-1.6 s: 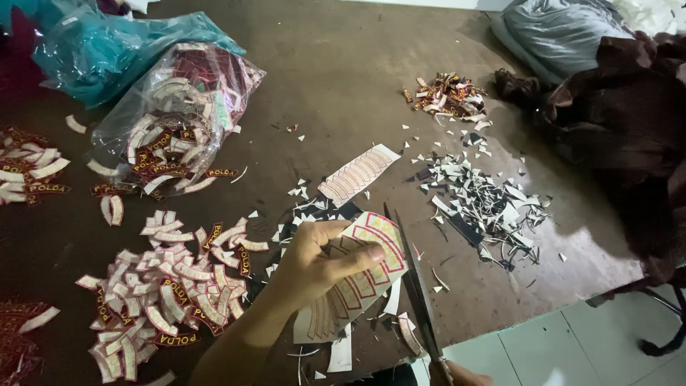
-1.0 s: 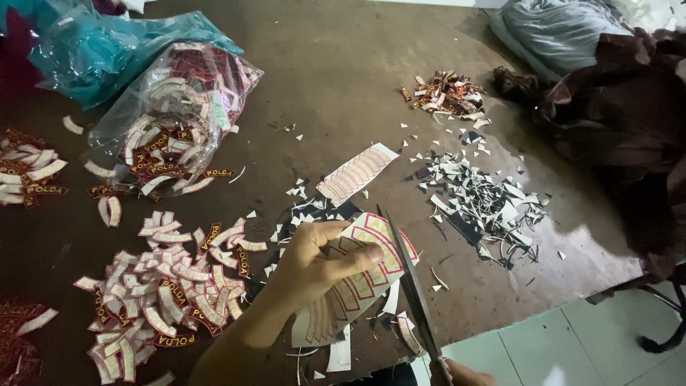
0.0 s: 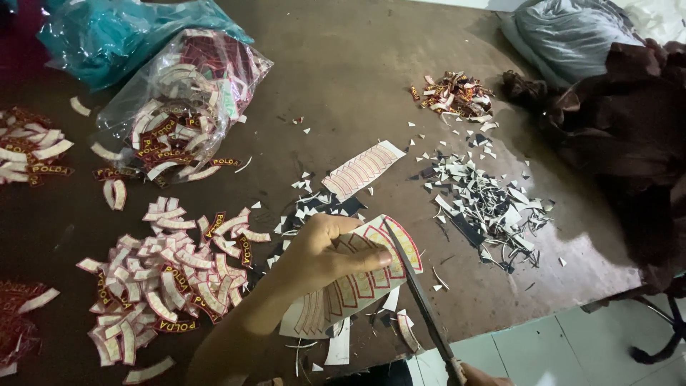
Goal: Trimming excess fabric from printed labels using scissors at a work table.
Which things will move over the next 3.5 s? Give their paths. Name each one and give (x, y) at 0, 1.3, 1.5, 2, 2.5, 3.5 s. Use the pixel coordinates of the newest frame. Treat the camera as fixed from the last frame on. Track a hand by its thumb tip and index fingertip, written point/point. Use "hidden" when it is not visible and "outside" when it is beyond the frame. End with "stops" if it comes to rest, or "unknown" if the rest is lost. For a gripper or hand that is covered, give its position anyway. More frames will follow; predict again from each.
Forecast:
large metal scissors: (430, 316) (424, 307) (425, 309) (432, 315) (423, 304) (428, 299)
left hand: (385, 261)/(372, 267) (386, 263)/(388, 266) (386, 263)/(388, 266) (385, 267)/(383, 265) (385, 264)/(388, 265) (383, 260)/(386, 258)
right hand: (431, 384)/(433, 379) (429, 359)/(436, 375) (436, 363)/(434, 368) (450, 376)/(448, 371) (428, 357)/(432, 363) (435, 347)/(449, 362)

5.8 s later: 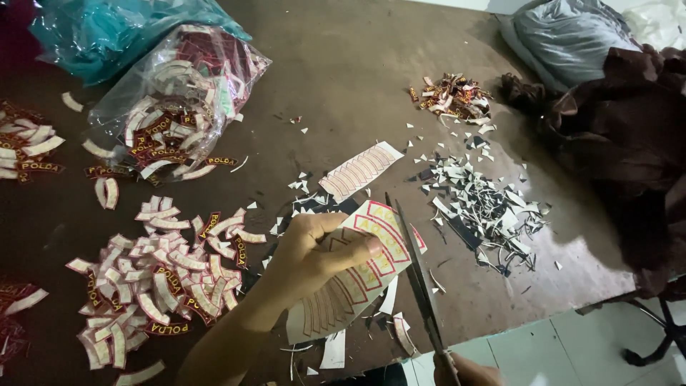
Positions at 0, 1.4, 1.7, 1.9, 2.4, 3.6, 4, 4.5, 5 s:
white fabric strip of red-outlined labels: (349, 273) (343, 277) (338, 281) (340, 293) (338, 295) (334, 304) stops
left hand: (377, 249)/(369, 261) (374, 251)/(369, 263) (375, 252)/(371, 265) (379, 277)/(381, 277) (379, 274)/(373, 280) (379, 274)/(386, 273) (377, 275)/(389, 272) (378, 279)/(384, 264) (380, 280)/(376, 282)

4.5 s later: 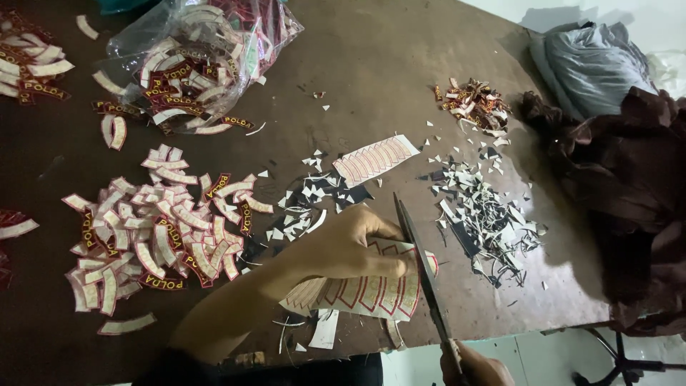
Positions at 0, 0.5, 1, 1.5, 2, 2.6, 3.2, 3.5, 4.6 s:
large metal scissors: (435, 307) (433, 303) (432, 299) (458, 302) (485, 327) outside (448, 376) (445, 368) outside
white fabric strip of red-outlined labels: (355, 289) (355, 285) (356, 283) (383, 287) (402, 342) outside outside (339, 384) (317, 361)
left hand: (406, 270)/(408, 256) (406, 271)/(399, 273) (410, 269)/(412, 262) (418, 264)/(431, 252) (399, 319)/(398, 304) outside outside outside/(360, 382) outside/(365, 380)
right hand: (445, 341)/(455, 373) (445, 361)/(448, 371) (428, 357)/(438, 366) (432, 363)/(435, 347) outside/(442, 384) outside outside outside outside

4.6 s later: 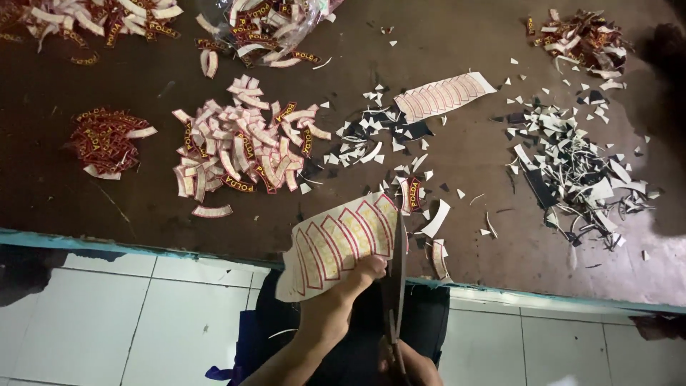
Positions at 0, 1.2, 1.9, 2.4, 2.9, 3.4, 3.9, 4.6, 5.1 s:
large metal scissors: (396, 311) (395, 303) (398, 300) (399, 300) (404, 300) (400, 305) (412, 297) (415, 301) (413, 293)
white fabric strip of red-outlined labels: (339, 242) (333, 250) (336, 251) (335, 250) (337, 250) (337, 245) (351, 254) (352, 253) (358, 251)
left hand: (380, 273)/(380, 264) (382, 269)/(370, 273) (384, 267)/(367, 265) (384, 272)/(385, 265) (379, 269)/(395, 265) (361, 270)/(376, 253) (397, 272)/(388, 277) (393, 268)/(385, 267) (396, 269)/(389, 256)
right hand: (375, 361)/(377, 362) (391, 379)/(388, 372) (394, 376)/(388, 369) (392, 374)/(385, 366) (392, 374)/(399, 372) (389, 360)/(398, 365) (404, 366)/(400, 363) (407, 366)/(412, 373) (406, 351)/(404, 345)

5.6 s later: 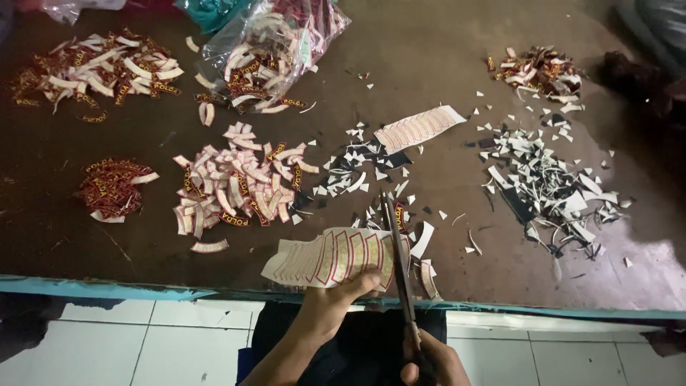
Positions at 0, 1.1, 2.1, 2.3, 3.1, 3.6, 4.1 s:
large metal scissors: (406, 300) (437, 242) (394, 312) (383, 308) (385, 305) (389, 304) (392, 303)
white fabric strip of red-outlined labels: (334, 258) (342, 263) (306, 254) (307, 256) (312, 257) (320, 255) (314, 256)
left hand: (379, 275)/(373, 275) (382, 286)/(378, 257) (354, 264)/(294, 213) (357, 264)/(294, 216) (357, 265)/(296, 221) (362, 267)/(347, 245) (358, 265)/(299, 218)
right hand: (399, 350)/(410, 362) (393, 285)/(397, 285) (383, 373)/(381, 375) (380, 383)/(377, 377) (380, 378)/(378, 375) (382, 374)/(385, 374) (382, 372)/(391, 375)

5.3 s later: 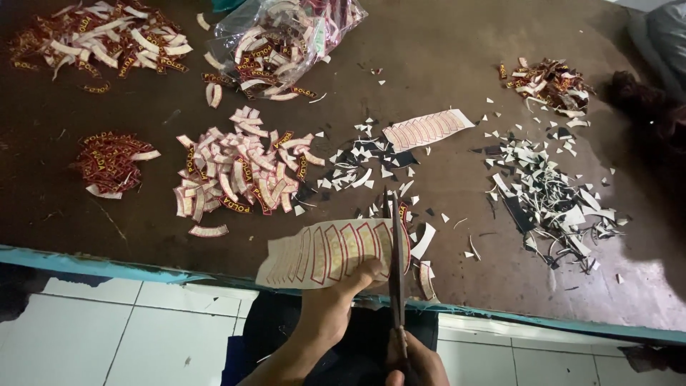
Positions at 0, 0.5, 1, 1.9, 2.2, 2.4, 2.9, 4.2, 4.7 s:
large metal scissors: (398, 300) (402, 292) (404, 293) (413, 289) (421, 274) (434, 261) (433, 226) (386, 295) (384, 293)
white fabric strip of red-outlined labels: (333, 254) (330, 254) (330, 253) (334, 240) (330, 234) (337, 230) (314, 249) stops
left hand: (381, 266)/(368, 263) (380, 265)/(373, 263) (377, 276)/(370, 257) (380, 263)/(375, 233) (352, 248)/(350, 261) (361, 250)/(347, 245) (375, 269)/(361, 220) (375, 266)/(363, 257) (367, 255)/(359, 252)
right hand: (389, 357)/(392, 364) (387, 349)/(397, 356) (391, 352)/(399, 353) (399, 336)/(413, 349) (405, 319)/(408, 330) (409, 307)/(401, 311) (397, 279)/(399, 282) (371, 353)/(373, 356) (377, 365)/(371, 359)

